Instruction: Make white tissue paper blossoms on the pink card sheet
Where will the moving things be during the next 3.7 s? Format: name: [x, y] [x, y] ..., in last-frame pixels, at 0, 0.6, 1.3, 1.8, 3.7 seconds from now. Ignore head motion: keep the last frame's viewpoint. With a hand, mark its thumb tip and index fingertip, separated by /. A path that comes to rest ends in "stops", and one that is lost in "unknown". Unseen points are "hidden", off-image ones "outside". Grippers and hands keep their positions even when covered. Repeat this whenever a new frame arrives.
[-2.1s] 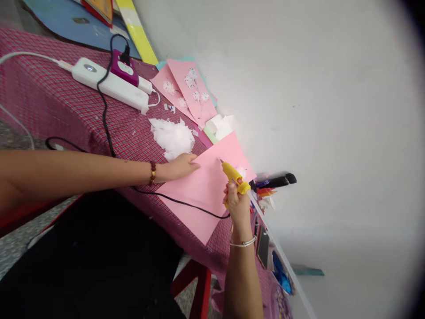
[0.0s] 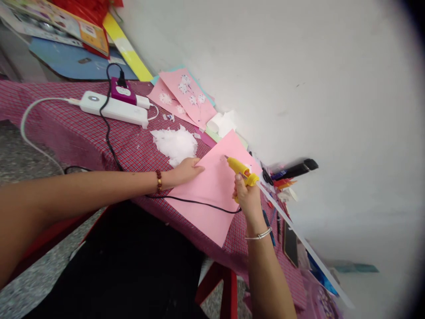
yellow hot glue gun: [242, 171] [240, 170] [240, 172] [239, 172] [234, 175]
pink card sheet: [212, 189] [213, 186] [212, 186] hidden [221, 204]
right hand: [236, 174]/[234, 181] [236, 174]/[234, 180] [234, 175]/[233, 181] [235, 176]/[231, 181] [227, 178]/[225, 176]

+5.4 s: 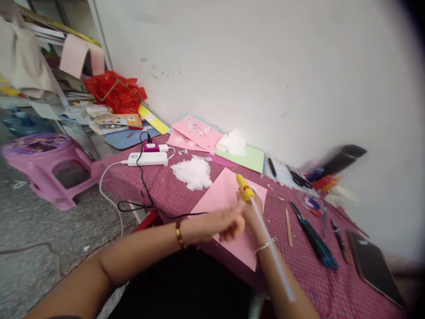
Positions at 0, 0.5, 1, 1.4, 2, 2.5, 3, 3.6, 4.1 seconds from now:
yellow hot glue gun: [244, 188] [250, 188] [254, 189] [253, 188] [250, 180] stops
right hand: [241, 191]/[241, 190] [243, 190]/[242, 193] [248, 191]/[247, 194] [248, 190]/[248, 193] [243, 182]/[246, 189] stops

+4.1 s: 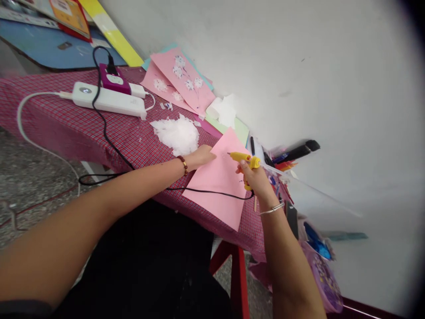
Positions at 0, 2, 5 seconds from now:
yellow hot glue gun: [245, 160] [238, 167] [237, 165]
left hand: [215, 159]/[213, 160] [258, 197]/[267, 191] [267, 231]/[263, 228]
right hand: [240, 160]/[239, 168] [239, 174]/[231, 177] [231, 169]/[232, 171]

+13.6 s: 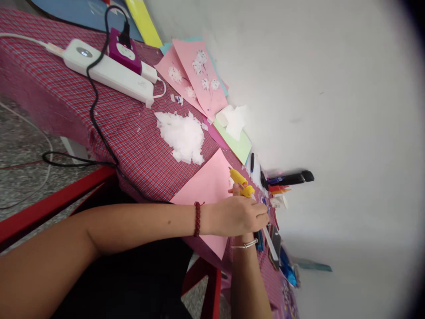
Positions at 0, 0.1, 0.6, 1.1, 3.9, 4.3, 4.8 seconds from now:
yellow hot glue gun: [241, 183] [237, 183] [235, 185] [282, 204] [220, 110] [216, 105] [222, 104]
right hand: [245, 199]/[239, 200] [244, 199]/[238, 199] [241, 201]/[234, 195] [253, 195]/[246, 197] [253, 192]/[245, 191] [250, 192]/[242, 190] [248, 193]/[241, 191]

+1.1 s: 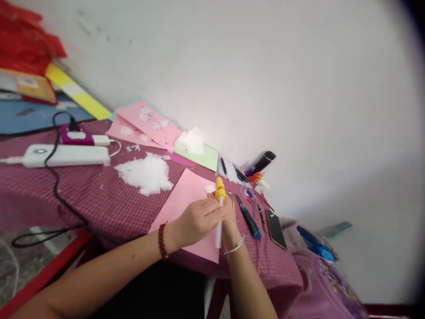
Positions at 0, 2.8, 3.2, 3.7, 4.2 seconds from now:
yellow hot glue gun: [220, 190] [172, 142] [167, 140] [169, 138] [190, 134]
left hand: [222, 217]/[226, 216] [178, 149]/[173, 150] [177, 149]/[173, 152] [167, 140]/[164, 143] [224, 176]/[218, 181]
right hand: [214, 193]/[213, 197] [223, 191]/[218, 193] [222, 192]/[216, 194] [221, 193]/[217, 195] [227, 185]/[219, 185]

